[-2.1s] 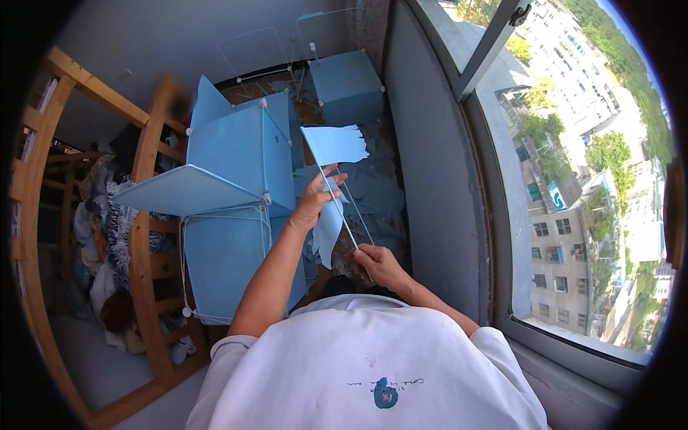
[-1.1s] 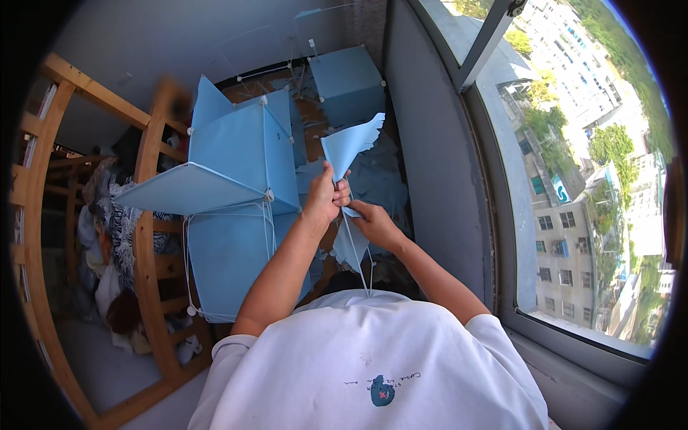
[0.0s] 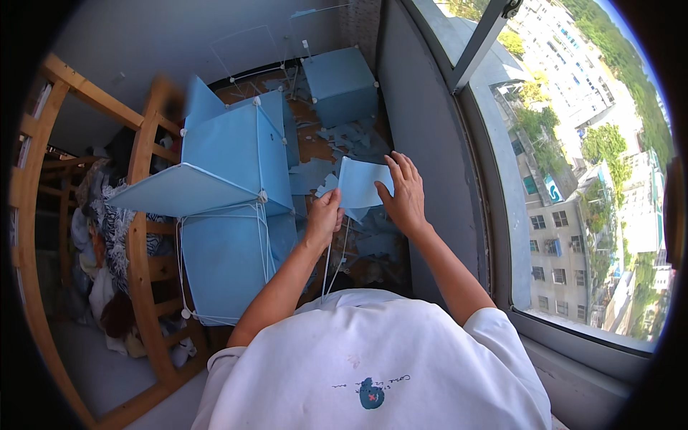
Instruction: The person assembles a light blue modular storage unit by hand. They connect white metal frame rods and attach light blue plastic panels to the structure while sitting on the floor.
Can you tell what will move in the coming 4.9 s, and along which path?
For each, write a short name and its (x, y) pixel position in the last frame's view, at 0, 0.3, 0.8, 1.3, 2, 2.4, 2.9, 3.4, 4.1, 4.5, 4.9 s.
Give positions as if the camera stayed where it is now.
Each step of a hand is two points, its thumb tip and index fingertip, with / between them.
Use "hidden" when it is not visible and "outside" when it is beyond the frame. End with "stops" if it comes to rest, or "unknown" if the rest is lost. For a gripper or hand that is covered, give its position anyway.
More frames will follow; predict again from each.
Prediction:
white square wire frame: (342, 226) (353, 225) (347, 212) (354, 233) (343, 234) (345, 232) (345, 230) (346, 228) (350, 233) (348, 230) (348, 227)
torn light blue plastic sheet: (361, 183) (373, 212) (318, 177) (316, 175) (316, 175) (316, 170) (319, 175) (317, 172) (330, 174) (319, 167) (319, 160)
left hand: (339, 189)/(346, 196) (342, 194)/(346, 199) (331, 193)/(345, 198) (329, 193)/(342, 197) (333, 197)/(345, 211) (341, 196)/(347, 200) (341, 194)/(344, 198) (343, 197)/(351, 202) (343, 193)/(350, 201) (351, 195)/(354, 200) (352, 189)/(355, 195)
right hand: (381, 186)/(388, 162) (364, 186)/(369, 183) (372, 161)/(360, 164) (343, 209)/(360, 206) (352, 209)/(360, 214) (350, 210)/(358, 214) (346, 216)/(362, 214) (352, 209)/(362, 213) (358, 210)/(359, 219) (358, 206)/(363, 216) (355, 199)/(366, 208)

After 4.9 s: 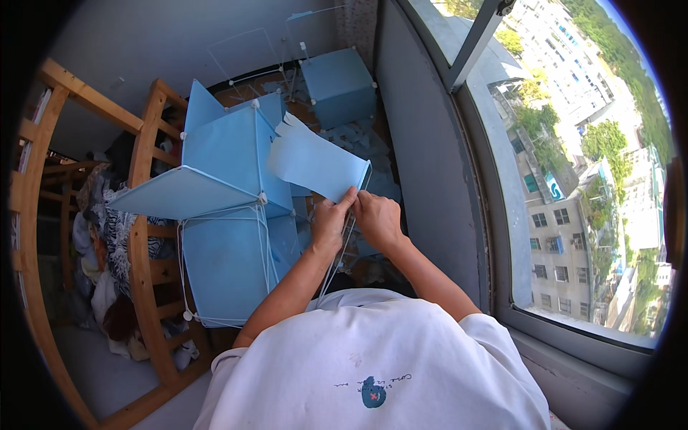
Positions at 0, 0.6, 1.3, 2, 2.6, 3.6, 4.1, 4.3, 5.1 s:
white square wire frame: (346, 228) (341, 231) (341, 230) (351, 228) (349, 203) (345, 176) (368, 205) (369, 218) (367, 209)
torn light blue plastic sheet: (316, 161) (317, 162) (313, 166) (323, 173) (317, 205) (345, 225) (350, 226) (352, 229) (351, 223)
left hand: (350, 189)/(353, 196) (336, 180)/(340, 180) (337, 184)/(338, 183) (331, 186)/(330, 186) (347, 193)/(336, 190) (355, 181)/(351, 187) (358, 191)/(356, 189) (360, 196)/(358, 195) (353, 178)/(360, 186)
right hand: (353, 199)/(364, 208) (348, 201)/(357, 212) (347, 196)/(359, 204) (346, 204)/(358, 216) (347, 204)/(354, 206) (362, 174)/(366, 174) (356, 178)/(368, 188) (363, 183)/(371, 191) (361, 181)/(371, 187)

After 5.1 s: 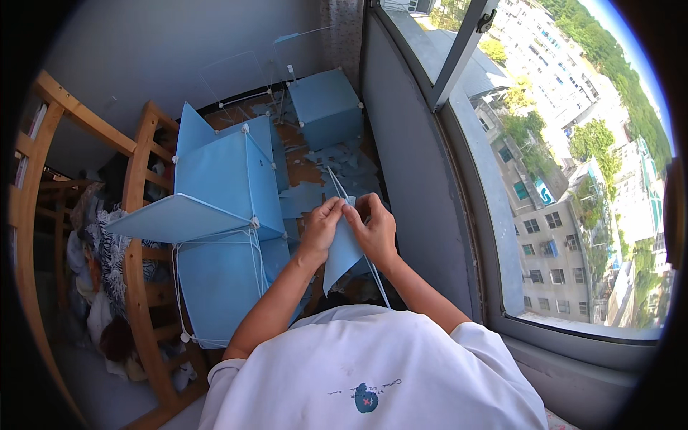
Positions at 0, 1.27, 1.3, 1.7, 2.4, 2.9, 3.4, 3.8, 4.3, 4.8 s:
white square wire frame: (357, 231) (353, 245) (351, 245) (346, 246) (343, 257) (337, 239) (340, 245) (319, 234) (330, 233) (331, 248)
torn light blue plastic sheet: (342, 245) (331, 254) (330, 255) (327, 252) (319, 255) (321, 253) (325, 235) (312, 226) (312, 225) (320, 235)
left hand: (342, 202)/(349, 209) (353, 226)/(348, 222) (354, 230)/(348, 224) (345, 239)/(344, 234) (334, 239)/(335, 235) (332, 237)/(336, 234) (338, 237)/(334, 238) (329, 223)/(327, 218) (333, 235)/(330, 231) (314, 243)/(312, 238)
right hand: (350, 205)/(359, 210) (352, 220)/(348, 224) (352, 219)/(348, 223) (351, 217)/(345, 225) (348, 228)/(341, 238) (341, 227)/(339, 230) (366, 206)/(361, 217) (335, 224)/(332, 235) (334, 221)/(331, 238) (344, 221)/(341, 237)

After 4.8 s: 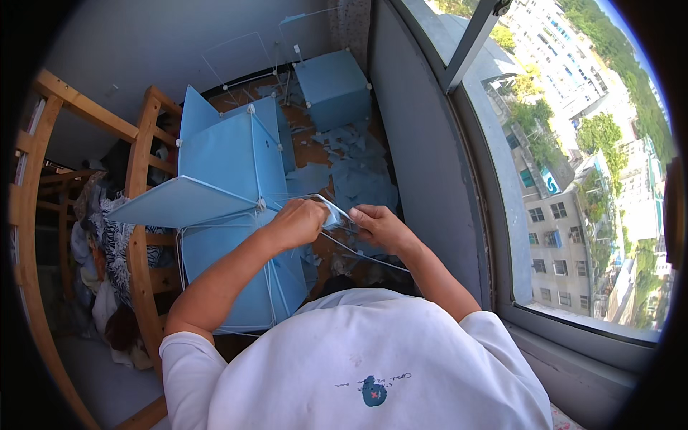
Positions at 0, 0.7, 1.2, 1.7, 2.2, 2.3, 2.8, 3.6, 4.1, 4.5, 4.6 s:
white square wire frame: (342, 231) (391, 207) (354, 174) (391, 145) (358, 176) (353, 185) (368, 231) (376, 217) (346, 230) (360, 236) (367, 229)
left hand: (324, 226)/(321, 220) (313, 232)/(303, 211) (341, 206)/(332, 207) (285, 186)/(291, 181) (256, 200)/(266, 193) (258, 197)/(267, 190) (318, 181)/(322, 188) (350, 201)/(351, 198) (353, 203)/(354, 201) (353, 208)/(353, 202) (352, 211)/(352, 202)
right hand: (356, 204)/(352, 219) (397, 181)/(389, 192) (421, 195)/(402, 209) (494, 160)/(475, 159) (443, 166)/(442, 159) (434, 175)/(434, 167) (408, 207)/(406, 204) (362, 213)/(359, 217) (364, 211)/(360, 203) (360, 216)/(360, 210) (361, 217)/(359, 212)

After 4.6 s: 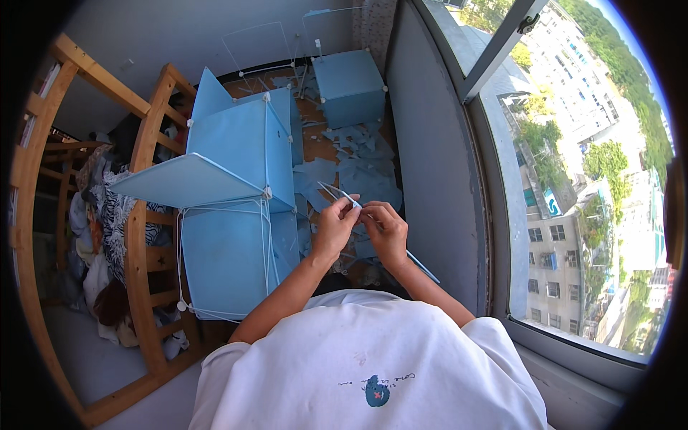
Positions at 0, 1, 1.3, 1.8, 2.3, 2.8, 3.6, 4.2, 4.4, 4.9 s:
white square wire frame: (373, 228) (346, 216) (351, 206) (350, 219) (355, 230) (355, 225) (353, 206) (369, 241) (366, 240) (364, 236)
left hand: (360, 208)/(360, 199) (354, 212)/(356, 209) (353, 213)/(355, 209) (351, 212)/(353, 209) (351, 211)/(349, 205) (350, 212)/(347, 210) (350, 206)/(347, 205) (351, 215)/(347, 214) stops
right hand: (368, 215)/(367, 210) (362, 218)/(364, 205) (362, 217)/(364, 206) (358, 216)/(359, 206) (359, 218)/(357, 214) (359, 215)/(359, 214) (362, 210)/(361, 204) (361, 215)/(361, 211) (358, 215)/(359, 212) (356, 216)/(356, 219)

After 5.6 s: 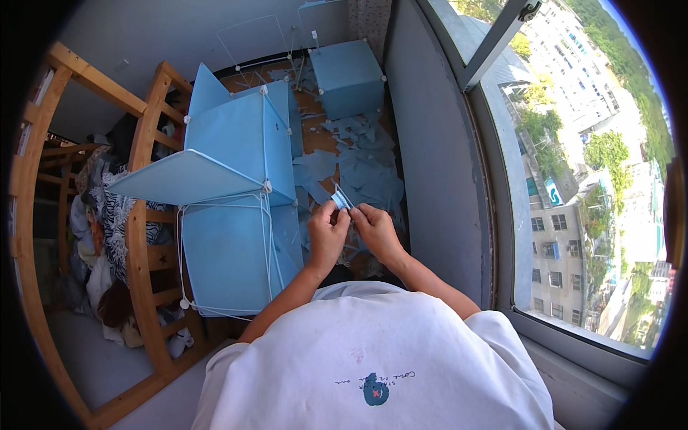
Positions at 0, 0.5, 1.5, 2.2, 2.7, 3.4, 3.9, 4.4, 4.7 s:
white square wire frame: (360, 220) (364, 230) (338, 208) (337, 209) (358, 236) (365, 231) (364, 224) (369, 221) (363, 217)
left hand: (345, 210)/(341, 213) (345, 202)/(343, 206) (343, 203)/(345, 203) (340, 207)/(340, 205) (350, 209)/(351, 203) (351, 199)/(351, 194) (351, 200)/(354, 194) (354, 200)/(358, 193) (349, 202)/(350, 196)
right hand: (353, 212)/(352, 219) (355, 204)/(352, 217) (354, 207)/(350, 202) (356, 209)/(350, 206) (361, 213)/(360, 205) (359, 199)/(361, 191) (363, 200)/(367, 195) (366, 197)/(374, 196) (362, 195)/(366, 194)

